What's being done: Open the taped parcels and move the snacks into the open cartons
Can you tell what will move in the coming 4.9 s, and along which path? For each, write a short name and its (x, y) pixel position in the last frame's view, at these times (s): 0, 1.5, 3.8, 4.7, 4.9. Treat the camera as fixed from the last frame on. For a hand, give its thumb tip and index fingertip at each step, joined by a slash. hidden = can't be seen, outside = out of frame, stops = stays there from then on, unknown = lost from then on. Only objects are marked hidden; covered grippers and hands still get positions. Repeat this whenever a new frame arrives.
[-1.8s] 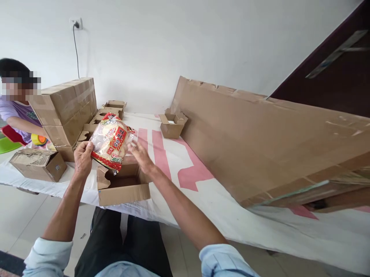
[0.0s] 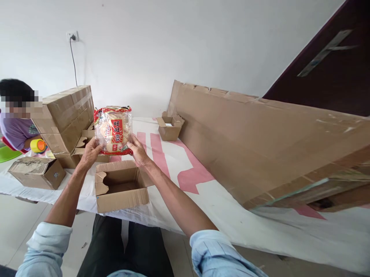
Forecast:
red and clear rice cracker bag: (113, 131) (153, 137) (136, 149) (117, 156) (106, 151)
left hand: (107, 145)/(104, 141) (100, 162)/(94, 164) (118, 144)/(118, 140) (109, 148)/(110, 152) (97, 144)/(97, 147)
right hand: (125, 143)/(123, 134) (158, 147)/(154, 144) (141, 161)/(141, 156) (138, 163)/(135, 161) (138, 164)/(135, 163)

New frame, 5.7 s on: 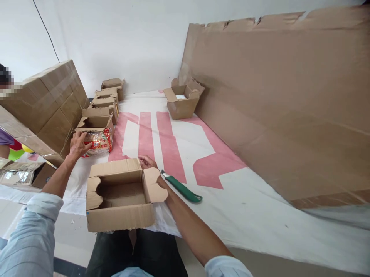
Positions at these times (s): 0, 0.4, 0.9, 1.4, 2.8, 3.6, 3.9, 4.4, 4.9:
empty open cardboard carton: (120, 194) (120, 194) (120, 194) (113, 162) (89, 146) (86, 154) stops
taped cardboard parcel with torn corrugated top: (29, 175) (29, 175) (29, 175) (29, 175) (29, 175) (29, 175) (29, 175) (29, 175) outside
left hand: (90, 144)/(88, 135) (91, 146)/(88, 135) (111, 166)/(110, 160) (106, 182)/(110, 181) (86, 166)/(88, 151) (82, 212)/(84, 220) (75, 225)/(78, 223) (73, 231)/(76, 225) (67, 230)/(68, 224)

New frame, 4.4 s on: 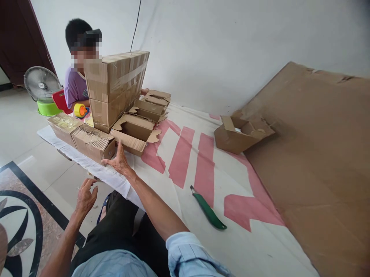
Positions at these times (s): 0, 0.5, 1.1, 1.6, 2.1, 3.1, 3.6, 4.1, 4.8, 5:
taped cardboard parcel with torn corrugated top: (94, 143) (104, 152) (153, 171) (167, 177) (165, 179) stops
green utility knife: (208, 209) (208, 209) (208, 209) (208, 209) (208, 209) (213, 199) (212, 190) (179, 176) (178, 168) (169, 166)
left hand: (95, 187)/(98, 183) (93, 183)/(94, 179) (129, 154)/(128, 156) (137, 165)/(134, 165) unknown
right hand: (99, 161)/(117, 137) (111, 166)/(127, 141) (163, 189)/(173, 159) (176, 197)/(182, 167) (181, 201)/(183, 174) (216, 204)/(213, 207) (213, 194)/(210, 200) (185, 179)/(183, 185) (185, 170)/(192, 178) (175, 167)/(178, 172)

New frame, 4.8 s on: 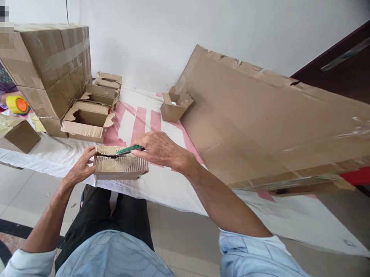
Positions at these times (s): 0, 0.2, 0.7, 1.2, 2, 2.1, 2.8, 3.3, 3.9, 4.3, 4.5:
green utility knife: (128, 149) (121, 149) (140, 147) (161, 150) (161, 164) (162, 163) (169, 171) (163, 165) (171, 156) (158, 162) (156, 160)
left hand: (98, 166)/(105, 153) (98, 166)/(105, 153) (99, 165)/(105, 153) (99, 164)/(104, 153) (102, 163)/(106, 150) (102, 163)/(106, 150) (105, 166)/(108, 150) (104, 165)/(106, 148) (105, 167)/(109, 153) stops
right hand: (134, 149)/(140, 154) (126, 149)/(130, 152) (144, 148)/(147, 152) (165, 151)/(166, 155) (159, 164)/(157, 161) (156, 162)/(153, 158) (141, 165)/(140, 166) (154, 163)/(151, 160) (171, 162)/(166, 161) (159, 164)/(153, 165) (158, 161)/(153, 163)

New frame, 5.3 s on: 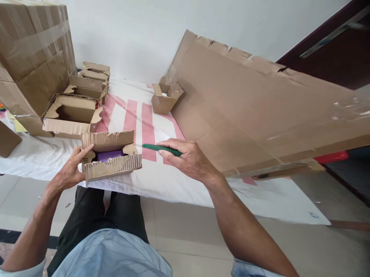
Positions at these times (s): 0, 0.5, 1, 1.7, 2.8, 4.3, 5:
green utility knife: (159, 148) (149, 164) (148, 172) stops
purple soft packet: (110, 155) (110, 155) (110, 155) (110, 155) (110, 155) (104, 162) (102, 161)
left hand: (95, 170)/(95, 145) (91, 168)/(94, 144) (96, 166)/(93, 145) (102, 161)/(98, 141) (98, 166)/(92, 144) (101, 176)/(93, 142) (102, 176)/(94, 142)
right hand: (158, 150)/(153, 150) (151, 162)/(149, 161) (134, 176)/(131, 181) (117, 177)/(117, 169) (140, 159)/(137, 157) (120, 164)/(119, 158) (115, 159)/(119, 153)

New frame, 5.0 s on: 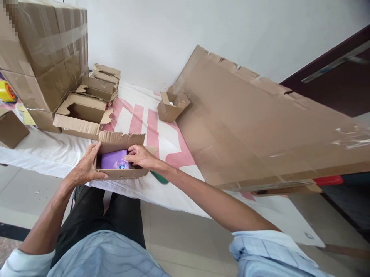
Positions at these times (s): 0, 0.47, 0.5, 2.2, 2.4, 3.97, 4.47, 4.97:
purple soft packet: (115, 160) (113, 160) (113, 160) (129, 148) (128, 137) (125, 120) (125, 122) (127, 119)
left hand: (107, 175)/(103, 141) (108, 175)/(104, 142) (107, 176)/(104, 142) (122, 145)/(119, 132) unknown
right hand: (121, 160)/(124, 154) (117, 158)/(124, 161) (117, 159)/(124, 161) (144, 139)/(143, 131) (144, 138)/(142, 128) (133, 117)/(130, 107) unknown

